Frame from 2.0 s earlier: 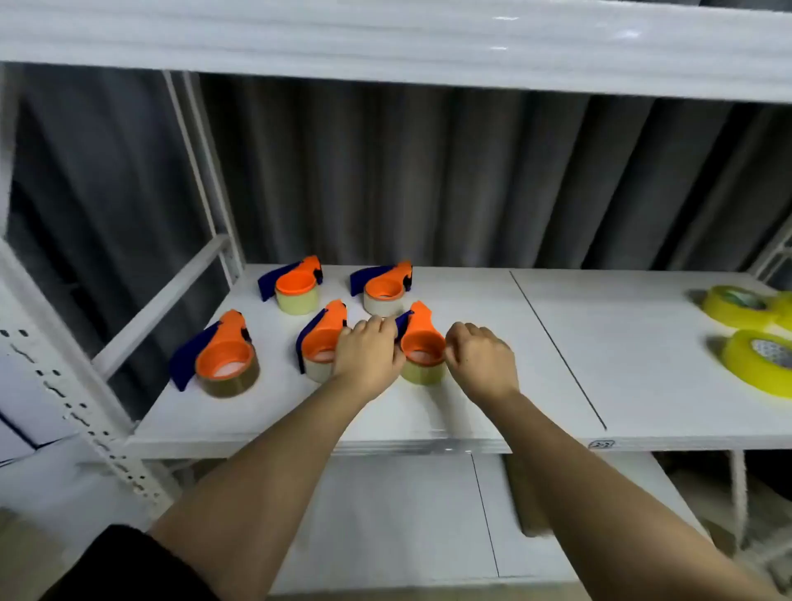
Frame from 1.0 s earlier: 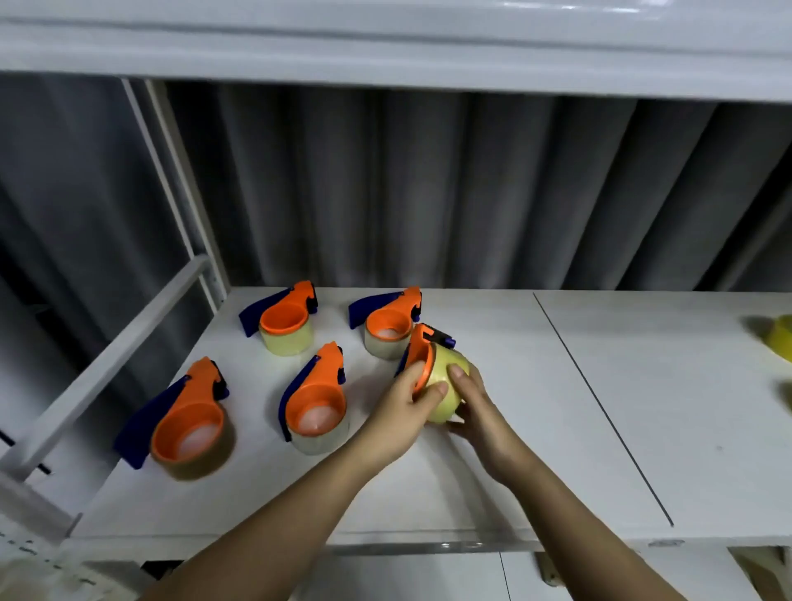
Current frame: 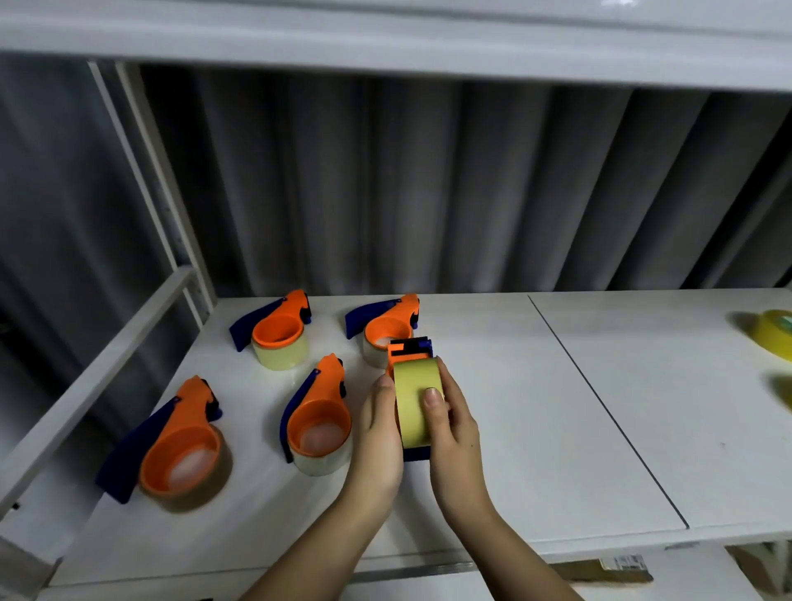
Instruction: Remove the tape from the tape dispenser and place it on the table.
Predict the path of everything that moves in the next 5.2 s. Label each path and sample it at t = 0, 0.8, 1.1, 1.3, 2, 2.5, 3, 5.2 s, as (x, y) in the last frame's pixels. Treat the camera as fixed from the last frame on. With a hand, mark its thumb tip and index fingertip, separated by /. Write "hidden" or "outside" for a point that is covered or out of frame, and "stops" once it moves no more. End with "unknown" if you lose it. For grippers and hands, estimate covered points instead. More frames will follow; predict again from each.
orange and blue tape dispenser: (403, 378) (412, 359) (415, 358) (416, 373) (401, 375) (401, 365) (420, 346) (427, 408)
thin pale yellow tape roll: (418, 401) (419, 396) (420, 391) (413, 389) (414, 378) (430, 387) (449, 383) (506, 413)
left hand: (390, 374)/(415, 370) (385, 365)/(404, 360) (385, 356)/(410, 355) (379, 353)/(401, 350) (378, 344)/(403, 346) (391, 353)/(410, 347) (418, 363)/(433, 356) (489, 476)/(471, 468)
right hand: (422, 391)/(428, 356) (422, 367)/(419, 336) (409, 377)/(426, 332) (410, 393)/(427, 334) (399, 396)/(425, 324) (424, 373)/(432, 333) (443, 360)/(445, 339) (503, 394)/(510, 374)

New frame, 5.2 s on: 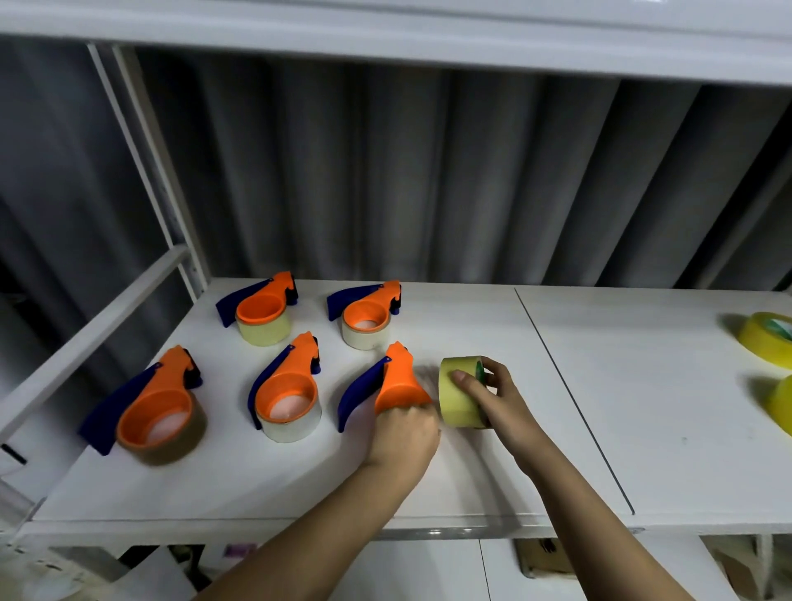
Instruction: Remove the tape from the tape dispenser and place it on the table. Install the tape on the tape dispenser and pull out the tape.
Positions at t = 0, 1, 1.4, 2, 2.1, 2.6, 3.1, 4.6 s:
thin pale yellow tape roll: (463, 392) (548, 350) (614, 348) (726, 357) (740, 360) outside outside outside
thick bright yellow tape roll: (782, 404) (782, 404) (782, 404) (782, 404) (782, 404) (782, 404) outside (775, 366)
left hand: (441, 449)/(426, 441) (466, 334)/(462, 312) (538, 333)/(530, 311) (667, 350)/(652, 327) (679, 356)/(664, 332) (786, 367)/(765, 345) outside outside
right hand: (457, 372)/(471, 355) (537, 353)/(560, 313) (606, 354)/(622, 316) (727, 364)/(735, 322) (741, 366)/(750, 324) outside outside outside

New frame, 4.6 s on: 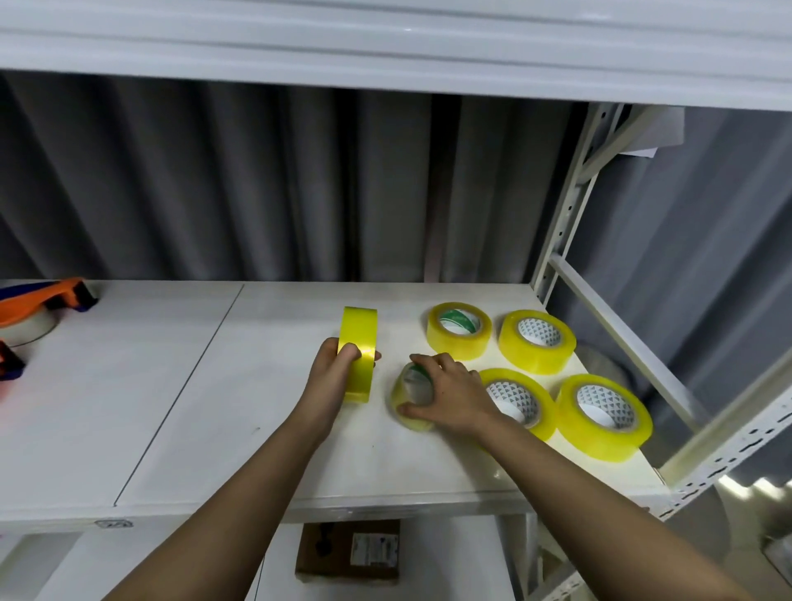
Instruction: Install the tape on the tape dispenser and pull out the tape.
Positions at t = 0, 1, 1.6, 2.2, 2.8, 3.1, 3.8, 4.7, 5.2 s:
orange and blue tape dispenser: (7, 364) (7, 364) (7, 364) (7, 364) (7, 364) outside outside outside outside
thin pale yellow tape roll: (415, 397) (420, 412) (420, 412) (420, 412) (420, 412) hidden hidden hidden hidden
thick bright yellow tape roll: (358, 353) (397, 357) (356, 356) (222, 344) (88, 348) outside outside outside outside
left hand: (353, 345)/(362, 347) (394, 347)/(399, 357) (343, 355)/(340, 367) (157, 341)/(159, 350) outside outside outside outside outside
right hand: (399, 405)/(411, 353) (390, 332)/(390, 356) (349, 341)/(349, 347) (206, 316)/(217, 330) (60, 318)/(82, 329) outside outside outside outside

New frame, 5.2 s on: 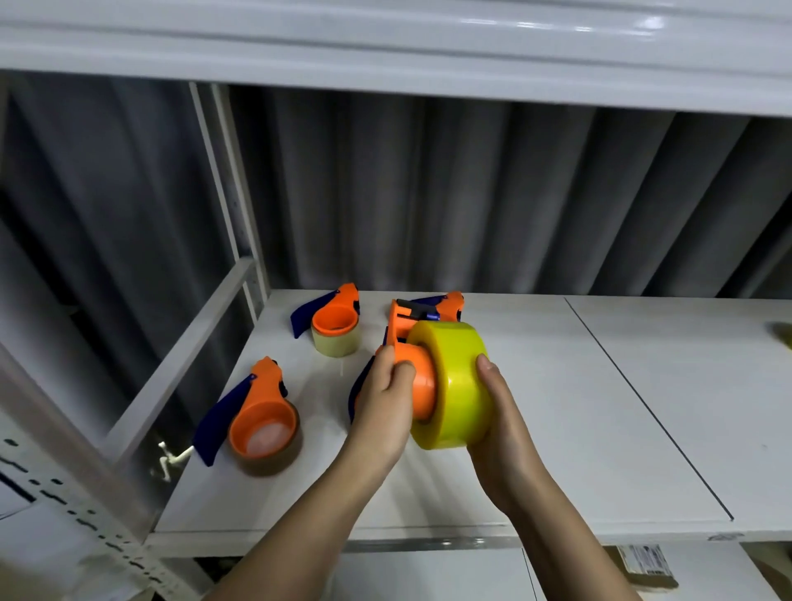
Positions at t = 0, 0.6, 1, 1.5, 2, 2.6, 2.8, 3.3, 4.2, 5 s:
orange and blue tape dispenser: (411, 366) (416, 351) (428, 337) (436, 335) (431, 339) (420, 342) (419, 341) (417, 345) (419, 354) (417, 354)
thick bright yellow tape roll: (448, 384) (449, 372) (450, 379) (415, 382) (408, 394) (413, 400) (414, 400) (414, 404) (422, 412) (417, 412)
left hand: (407, 358)/(421, 344) (409, 335)/(430, 332) (461, 355)/(463, 333) (421, 353)/(426, 342) (411, 352)/(422, 370) (425, 380)/(410, 398) (424, 381)/(404, 402) (426, 383)/(400, 407) (437, 397)/(387, 414) (438, 399)/(387, 415)
right hand: (473, 354)/(448, 346) (463, 357)/(435, 333) (459, 337)/(426, 337) (428, 394)/(453, 327) (433, 374)/(453, 340) (439, 360)/(440, 348) (441, 354)/(446, 348) (449, 348)/(455, 352) (448, 352)/(459, 356) (442, 350)/(453, 356)

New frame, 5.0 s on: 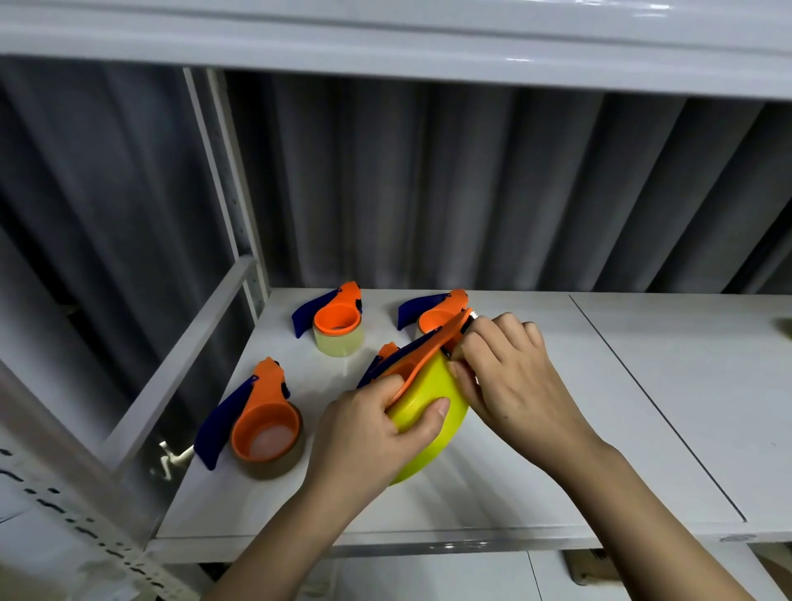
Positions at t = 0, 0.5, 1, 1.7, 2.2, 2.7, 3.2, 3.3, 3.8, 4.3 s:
orange and blue tape dispenser: (423, 354) (434, 358) (438, 361) (457, 385) (453, 375) (435, 361) (438, 360) (435, 356) (440, 364) (467, 383)
thick bright yellow tape roll: (426, 415) (428, 413) (430, 421) (423, 429) (420, 427) (425, 422) (417, 440) (416, 434) (426, 428) (423, 442)
left hand: (448, 403)/(394, 418) (449, 383)/(423, 405) (447, 378)/(435, 401) (425, 388)/(428, 401) (424, 390)/(438, 395) (446, 389)/(434, 394) (444, 370)/(444, 387) (452, 364)/(448, 381) (454, 379)/(436, 403) (445, 388)/(441, 403)
right hand: (451, 351)/(461, 357) (473, 315)/(491, 316) (469, 325)/(485, 328) (465, 336)/(448, 351) (446, 376)/(448, 347) (452, 364)/(456, 368) (455, 366)/(458, 377) (459, 362)/(463, 372) (484, 334)/(491, 348) (495, 318)/(503, 329)

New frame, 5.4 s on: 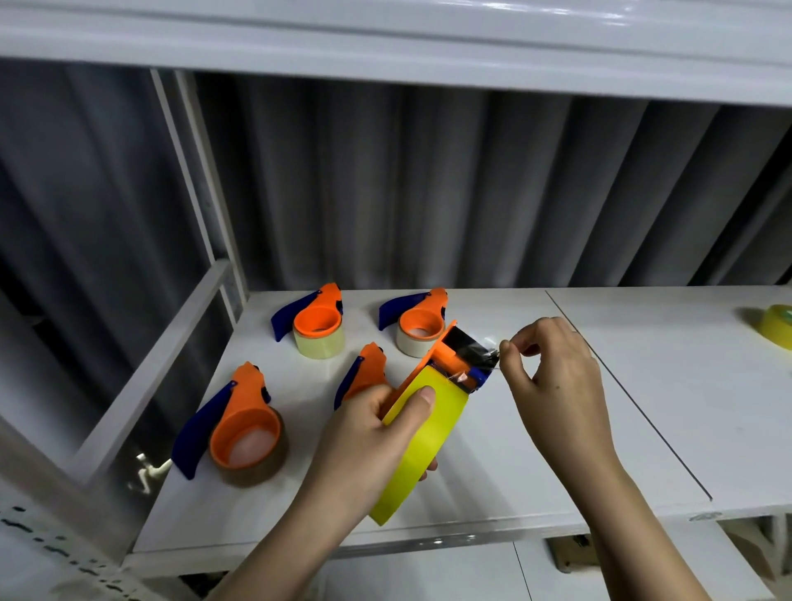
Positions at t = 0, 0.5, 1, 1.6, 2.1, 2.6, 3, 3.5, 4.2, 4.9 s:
orange and blue tape dispenser: (442, 372) (455, 377) (448, 383) (453, 390) (456, 394) (456, 398) (461, 398) (470, 398) (464, 387) (466, 392)
thick bright yellow tape roll: (417, 440) (424, 445) (421, 455) (419, 457) (426, 462) (425, 464) (436, 462) (449, 463) (442, 453) (449, 455)
left hand: (431, 386)/(424, 415) (436, 401)/(428, 423) (450, 410)/(437, 432) (444, 422)/(454, 435) (457, 422)/(458, 445) (457, 428)/(456, 449) (457, 429)/(466, 444) (473, 415)/(479, 447) (461, 393)/(470, 422) (472, 399)/(470, 432)
right hand: (504, 342)/(511, 353) (494, 327)/(501, 339) (482, 321)/(491, 335) (488, 316)/(496, 328) (492, 311)/(497, 324) (488, 312)/(496, 326) (494, 314)/(503, 326) (496, 314)/(504, 324) (499, 305)/(501, 317) (481, 305)/(488, 315)

